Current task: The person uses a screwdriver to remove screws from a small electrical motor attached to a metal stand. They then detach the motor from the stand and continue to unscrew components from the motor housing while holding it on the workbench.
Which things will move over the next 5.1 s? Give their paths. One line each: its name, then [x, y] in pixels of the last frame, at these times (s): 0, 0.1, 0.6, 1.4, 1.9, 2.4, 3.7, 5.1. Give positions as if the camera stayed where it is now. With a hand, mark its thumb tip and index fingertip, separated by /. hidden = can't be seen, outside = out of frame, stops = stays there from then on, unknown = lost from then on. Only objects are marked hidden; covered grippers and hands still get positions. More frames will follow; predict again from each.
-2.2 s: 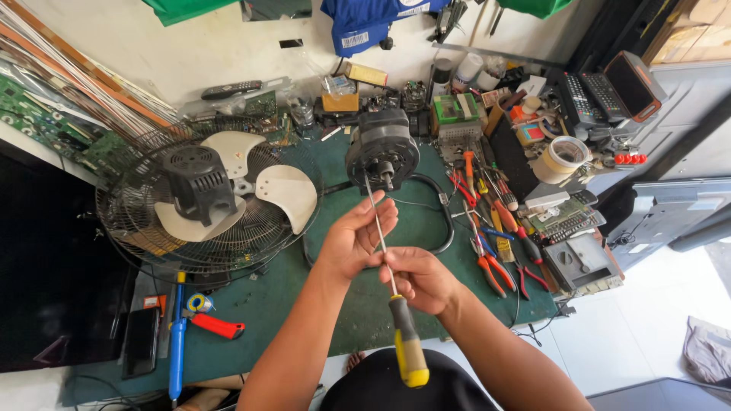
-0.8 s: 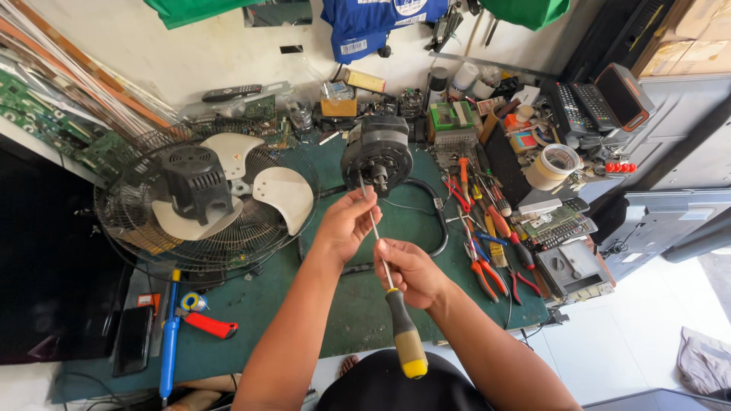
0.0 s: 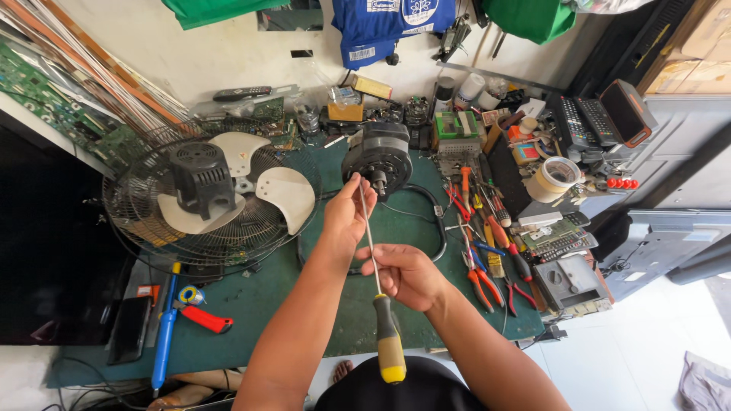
yellow and black screwdriver: [379, 293] [388, 290] [439, 211] [426, 195] [417, 246] [306, 229] [445, 274] [503, 251]
round black vented motor cover: [377, 159] [377, 159] [377, 159] [377, 165] [362, 242] [257, 208] [264, 209] [264, 209]
left hand: [357, 174]/[362, 180] [357, 173]/[361, 179] [359, 177]/[361, 181] [351, 181]/[353, 178] [321, 266]/[322, 262] [226, 202]/[229, 203] [254, 296]/[245, 290] [342, 323]/[335, 316]
right hand: [373, 252]/[364, 255] [376, 247]/[373, 256] [410, 202]/[416, 193] [406, 179]/[409, 171] [396, 251]/[401, 237] [277, 215]/[290, 214] [454, 269]/[437, 272] [462, 278]/[468, 268]

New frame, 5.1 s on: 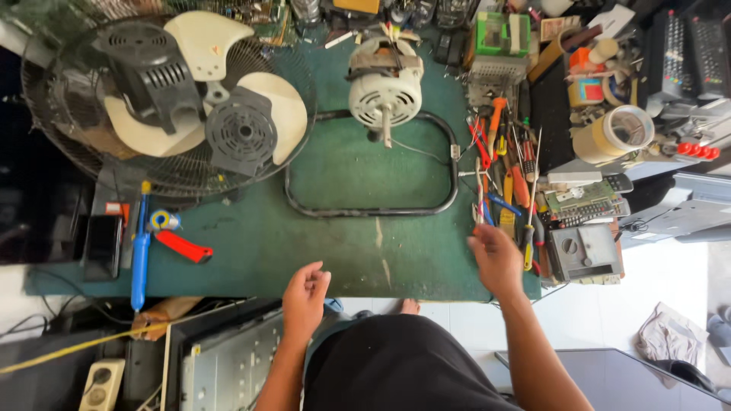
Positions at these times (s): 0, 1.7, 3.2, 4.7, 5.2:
fan motor on black tubular stand: [385, 87] [384, 229] [329, 247] [350, 239] [370, 236]
left hand: [327, 275]/[320, 266] [389, 308]/[336, 246] [339, 267]/[313, 240] [339, 234]/[319, 211] [367, 230]/[360, 211]
right hand: [468, 241]/[476, 230] [399, 169]/[395, 151] [374, 140]/[399, 113] [360, 243]/[411, 191] [363, 273]/[378, 209]

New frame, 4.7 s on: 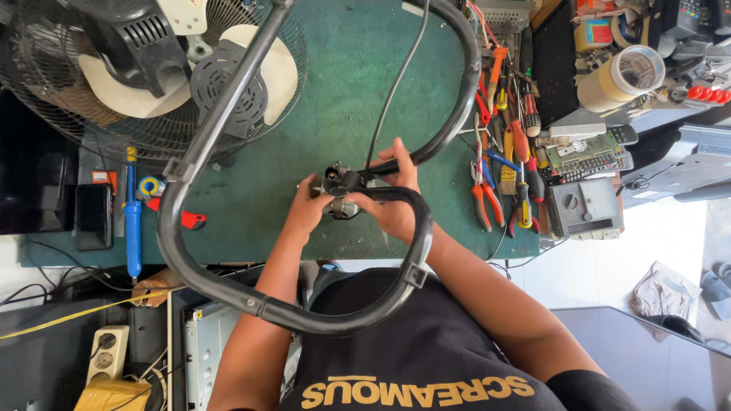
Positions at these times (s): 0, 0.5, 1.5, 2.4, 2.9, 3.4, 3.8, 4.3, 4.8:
yellow and black screwdriver: [522, 183] [522, 183] [617, 193] [346, 165] [312, 135] [321, 117] [316, 97] [331, 95] [328, 97]
fan motor on black tubular stand: [343, 196] [358, 190] [333, 202] [327, 200] [326, 202] [333, 201] stops
left hand: [332, 194]/[311, 173] [360, 186]/[352, 168] [331, 185]/[341, 154] [317, 183]/[332, 134] [325, 190]/[337, 134] [347, 175]/[339, 135] [351, 178]/[342, 141] [346, 182]/[344, 138] [336, 190]/[340, 138]
right hand: [352, 199]/[404, 142] [356, 227]/[369, 159] [652, 216]/[653, 222] [358, 140]/[337, 148] [304, 104]/[301, 125] [314, 73]/[313, 93] [328, 35]/[306, 53] [352, 38]/[315, 60] [349, 42]/[311, 64]

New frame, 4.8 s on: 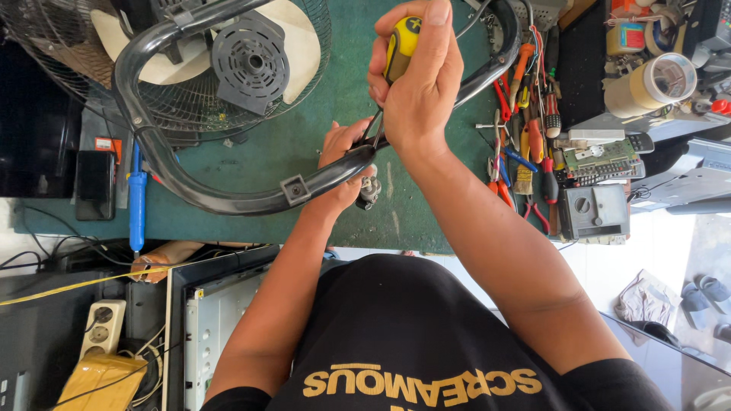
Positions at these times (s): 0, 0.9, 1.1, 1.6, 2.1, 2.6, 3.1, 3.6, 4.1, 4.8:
yellow and black screwdriver: [395, 71] [396, 71] [378, 68] [385, 77] [389, 66] [374, 72] [354, 76] [337, 68] [332, 51] [342, 38]
left hand: [368, 173]/[371, 120] [366, 171]/[370, 118] [377, 159]/[379, 127] [387, 155]/[388, 125] [379, 153]/[381, 117] [383, 150]/[386, 120] [379, 162]/[380, 125] [363, 168]/[377, 137] [360, 158]/[363, 123] [363, 153]/[366, 117]
right hand: [441, 11]/[383, 34] [444, 10]/[387, 31] outside/[383, 5] [393, 7]/[381, 29] outside/[359, 21] outside/[366, 17] outside/[352, 4] [314, 92]/[336, 69] [333, 97]/[345, 87] [347, 87]/[338, 66]

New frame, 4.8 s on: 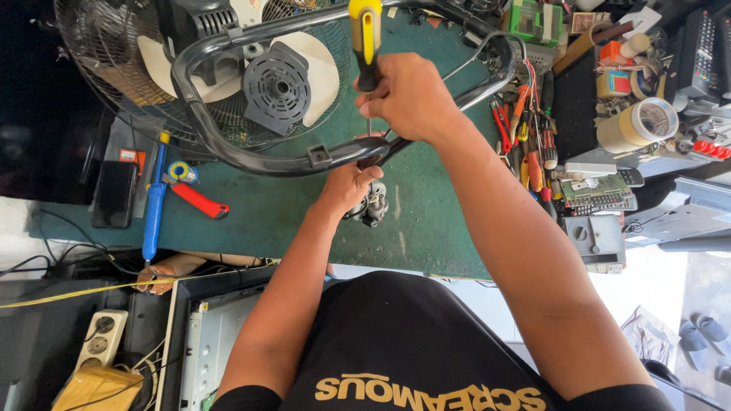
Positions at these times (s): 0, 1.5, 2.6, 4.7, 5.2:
yellow and black screwdriver: [368, 69] [666, 210] [570, 180] [448, 219] [448, 219]
fan motor on black tubular stand: [368, 199] [376, 185] [375, 172] [384, 189] [384, 189]
left hand: [377, 171]/[379, 140] [427, 93]/[411, 111] [387, 183]/[391, 179] unknown
right hand: [369, 111]/[362, 92] [655, 206]/[672, 193] [602, 179]/[612, 169] [469, 342]/[484, 350] [398, 301]/[399, 297]

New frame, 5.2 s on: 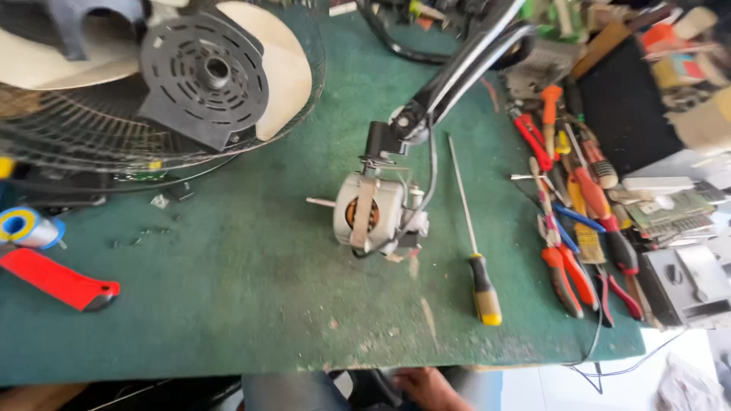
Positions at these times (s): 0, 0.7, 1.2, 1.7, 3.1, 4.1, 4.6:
yellow and black screwdriver: [475, 253] [475, 253] [473, 252] [472, 257] [501, 262] [535, 279] [535, 279]
black power cord: [433, 166] [433, 166] [433, 166] [433, 166] [433, 166] [428, 211] [471, 348]
right hand: [396, 382]/[397, 374] [471, 320]/[465, 311] [474, 268]/[477, 267] [473, 269]/[474, 267] [488, 275]/[496, 264] [442, 143]/[439, 136] [493, 304]/[478, 303]

